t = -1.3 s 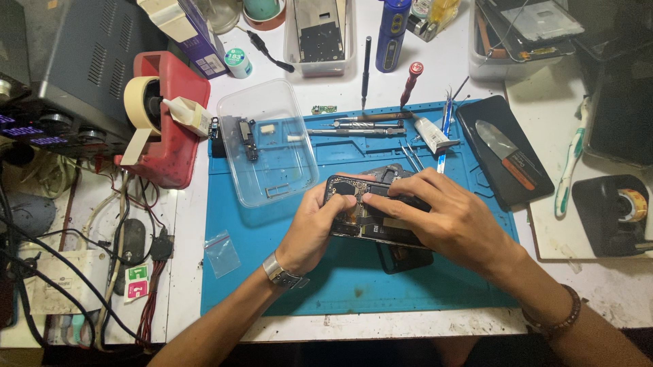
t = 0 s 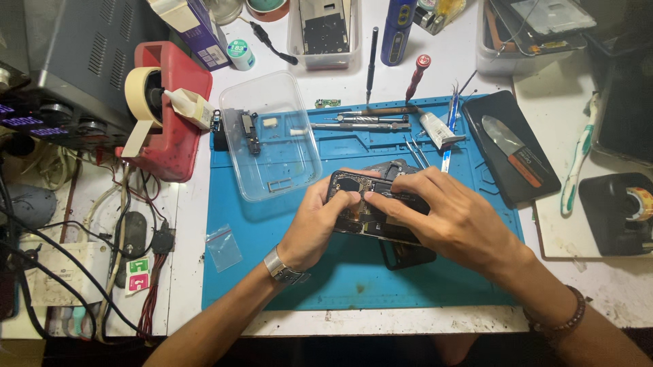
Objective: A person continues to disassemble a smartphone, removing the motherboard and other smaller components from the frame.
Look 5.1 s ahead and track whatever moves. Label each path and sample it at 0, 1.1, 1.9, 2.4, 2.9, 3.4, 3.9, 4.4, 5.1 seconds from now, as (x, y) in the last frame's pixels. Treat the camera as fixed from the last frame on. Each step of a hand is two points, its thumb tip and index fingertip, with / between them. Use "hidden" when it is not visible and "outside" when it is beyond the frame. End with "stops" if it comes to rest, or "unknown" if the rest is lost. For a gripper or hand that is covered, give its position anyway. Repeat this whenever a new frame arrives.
opened smartphone with exposed battery: (386, 208) (387, 204) (396, 182) (390, 248) (387, 247) (388, 249) (376, 251) (378, 252) (379, 257)
left hand: (359, 198)/(379, 181) (362, 192)/(368, 181) (353, 192)/(354, 188) (372, 200)/(394, 200) (373, 200)/(395, 194) (376, 203)/(398, 196) (377, 203)/(398, 200) (374, 205)/(388, 216) (382, 215)/(399, 224)
right hand: (401, 206)/(372, 198) (468, 168)/(443, 154) (451, 157)/(459, 130) (402, 204)/(398, 192) (408, 206)/(402, 198) (403, 211)/(406, 195) (404, 220)/(401, 206) (398, 214)/(391, 206) (401, 216)/(386, 213)

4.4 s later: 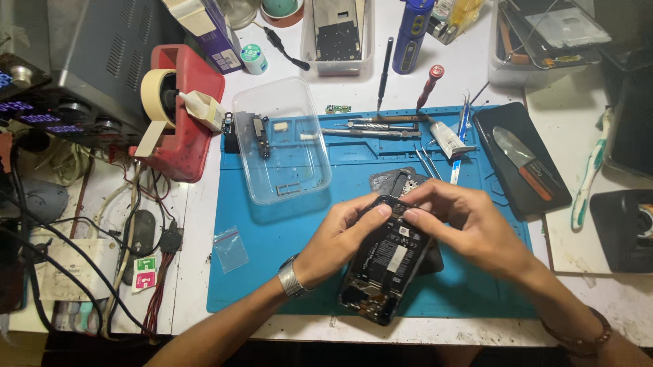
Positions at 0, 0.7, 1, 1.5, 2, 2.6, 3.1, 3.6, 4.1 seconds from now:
opened smartphone with exposed battery: (388, 260) (388, 265) (386, 278) (384, 269) (381, 258) (388, 264) (388, 270) (377, 267) (376, 262)
left hand: (386, 213)/(399, 224) (393, 222)/(409, 232) (401, 231)/(416, 250) (391, 219)/(410, 230) (381, 209)/(396, 223) (396, 225)/(411, 230) (399, 235)/(401, 248) (388, 224)/(388, 238) (388, 220)/(387, 237)
right hand: (409, 222)/(402, 214) (412, 224)/(396, 220) (410, 221)/(402, 234) (492, 148)/(489, 106) (408, 219)/(395, 208) (404, 222)/(400, 215) (408, 231)/(404, 226) (412, 217)/(411, 190) (483, 156)/(511, 162)

